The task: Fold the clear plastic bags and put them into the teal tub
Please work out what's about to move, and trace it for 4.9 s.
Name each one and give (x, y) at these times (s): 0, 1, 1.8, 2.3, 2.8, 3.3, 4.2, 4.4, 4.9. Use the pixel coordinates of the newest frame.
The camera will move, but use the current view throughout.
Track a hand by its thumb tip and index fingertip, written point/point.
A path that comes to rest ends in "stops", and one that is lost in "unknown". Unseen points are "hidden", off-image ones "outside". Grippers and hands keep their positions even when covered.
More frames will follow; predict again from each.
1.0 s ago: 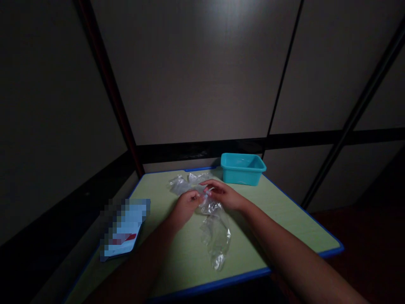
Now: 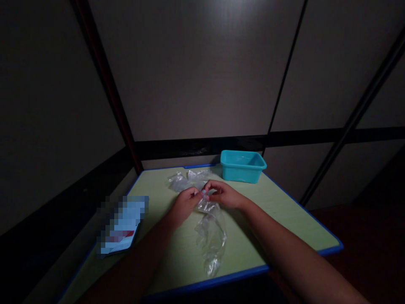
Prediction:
clear plastic bag: (211, 231) (206, 217) (205, 219) (206, 218) (204, 211) (193, 215) (199, 205) (200, 199) (197, 207)
left hand: (205, 192)/(200, 199) (194, 183)/(193, 189) (201, 188)/(205, 188) (201, 189)/(206, 187) (193, 183)/(200, 185) (189, 185)/(197, 188) (195, 191)/(193, 196) (199, 195)/(196, 189) (193, 190)/(191, 196)
right hand: (206, 199)/(207, 195) (210, 185)/(211, 183) (211, 184)/(213, 182) (209, 187)/(211, 185) (217, 177)/(220, 176) (225, 167)/(220, 173) (219, 178)/(222, 179) (219, 177)/(222, 179) (214, 179)/(218, 181)

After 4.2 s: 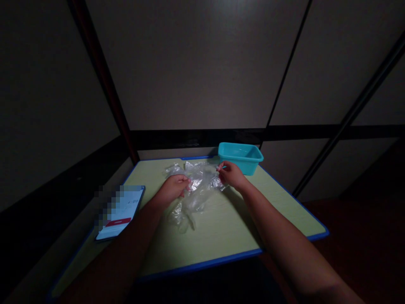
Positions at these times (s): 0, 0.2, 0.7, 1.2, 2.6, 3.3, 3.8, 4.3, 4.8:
clear plastic bag: (196, 194) (197, 189) (194, 197) (186, 191) (192, 207) (192, 217) (196, 218) (199, 212) (204, 210)
left hand: (192, 181)/(190, 186) (196, 185)/(193, 179) (190, 180)/(188, 185) (172, 164)/(175, 169) (183, 186)/(183, 187) (193, 174)/(194, 180) (193, 180)/(192, 183) (201, 190)/(202, 183) (208, 228)/(209, 194)
right hand: (216, 169)/(219, 170) (216, 168)/(219, 170) (212, 169)/(215, 172) (212, 181)/(217, 184) (217, 164)/(222, 177) (205, 176)/(197, 180) (204, 187)/(211, 186) (216, 184)/(216, 185) (219, 182)/(219, 181)

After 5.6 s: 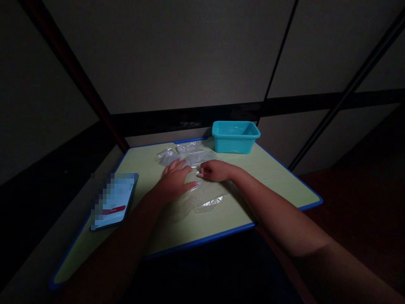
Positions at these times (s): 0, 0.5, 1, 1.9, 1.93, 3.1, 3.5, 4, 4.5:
clear plastic bag: (199, 191) (201, 186) (201, 185) (204, 183) (204, 183) (205, 182) (205, 181) (204, 185) (202, 187)
left hand: (196, 184)/(193, 172) (191, 190)/(192, 203) (201, 187)/(200, 204) (201, 176)/(199, 185) (198, 173)/(196, 182) (208, 191)/(205, 183) (209, 195)/(206, 197) (200, 174)/(200, 185) (206, 203)/(199, 172)
right hand: (200, 177)/(203, 178) (203, 169)/(205, 171) (203, 169)/(206, 171) (207, 172)/(205, 171) (206, 173)/(205, 171) (207, 178)/(204, 172) (202, 177)/(205, 173) (203, 177)/(205, 173) (207, 157)/(204, 154)

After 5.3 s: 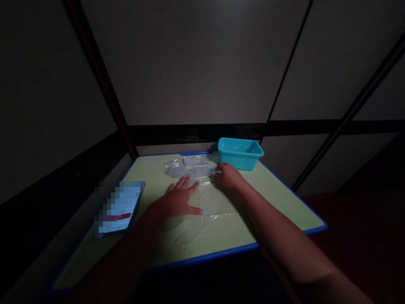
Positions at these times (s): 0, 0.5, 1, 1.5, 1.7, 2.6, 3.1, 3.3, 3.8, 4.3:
clear plastic bag: (201, 203) (205, 210) (205, 211) (205, 210) (205, 212) (198, 211) (196, 212) (197, 211) (199, 206) (204, 201)
left hand: (203, 214)/(198, 182) (203, 226)/(203, 188) (201, 225)/(201, 187) (201, 225)/(196, 184) (202, 207)/(194, 175) (186, 174)/(185, 173) (188, 176)/(186, 175) (187, 175)/(185, 174) (190, 178)/(187, 173) (206, 211)/(205, 184)
right hand: (214, 174)/(216, 170) (209, 187)/(212, 184) (206, 184)/(206, 186) (203, 187)/(205, 188) (203, 190)/(203, 186) (208, 181)/(209, 182) (206, 185)/(209, 184) (207, 184)/(209, 184) (211, 176)/(213, 177) (214, 175)/(216, 175)

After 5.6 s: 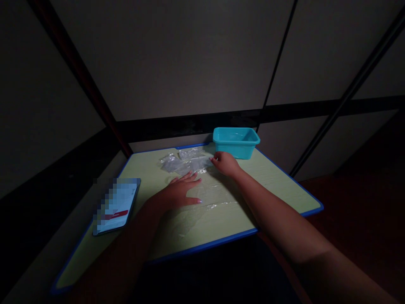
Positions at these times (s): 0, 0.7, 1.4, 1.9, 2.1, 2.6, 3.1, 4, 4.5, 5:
left hand: (200, 202)/(202, 181) (201, 207)/(203, 182) (187, 232)/(200, 187) (190, 227)/(201, 186) (194, 218)/(201, 186) (199, 198)/(204, 186) (199, 216)/(200, 203) (190, 199)/(190, 201) (189, 195)/(188, 199) (193, 179)/(191, 176)
right hand: (210, 158)/(213, 161) (205, 169)/(210, 172) (205, 170)/(210, 172) (205, 170)/(210, 172) (205, 170)/(210, 172) (205, 170)/(210, 172) stops

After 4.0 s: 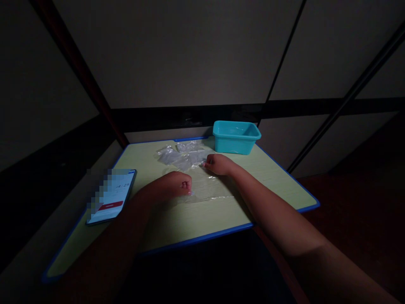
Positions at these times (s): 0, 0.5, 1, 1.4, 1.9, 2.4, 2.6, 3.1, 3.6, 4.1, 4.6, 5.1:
left hand: (187, 192)/(187, 194) (186, 188)/(185, 192) (190, 172)/(189, 169) (200, 181)/(198, 177) (206, 198)/(203, 171) (204, 206)/(203, 178) (201, 192)/(201, 173) (182, 160)/(182, 157) (179, 156)/(180, 156) (176, 152)/(181, 157) (199, 186)/(199, 168) (202, 200)/(198, 171)
right hand: (203, 165)/(208, 165) (202, 166)/(208, 166) (201, 166)/(207, 166) (202, 166)/(207, 166) (206, 164)/(207, 165) (207, 160)/(211, 161) (206, 163)/(207, 164) (210, 165)/(202, 167) (212, 168)/(200, 168) (209, 169)/(199, 172) (208, 150)/(203, 150) (209, 155)/(213, 163)

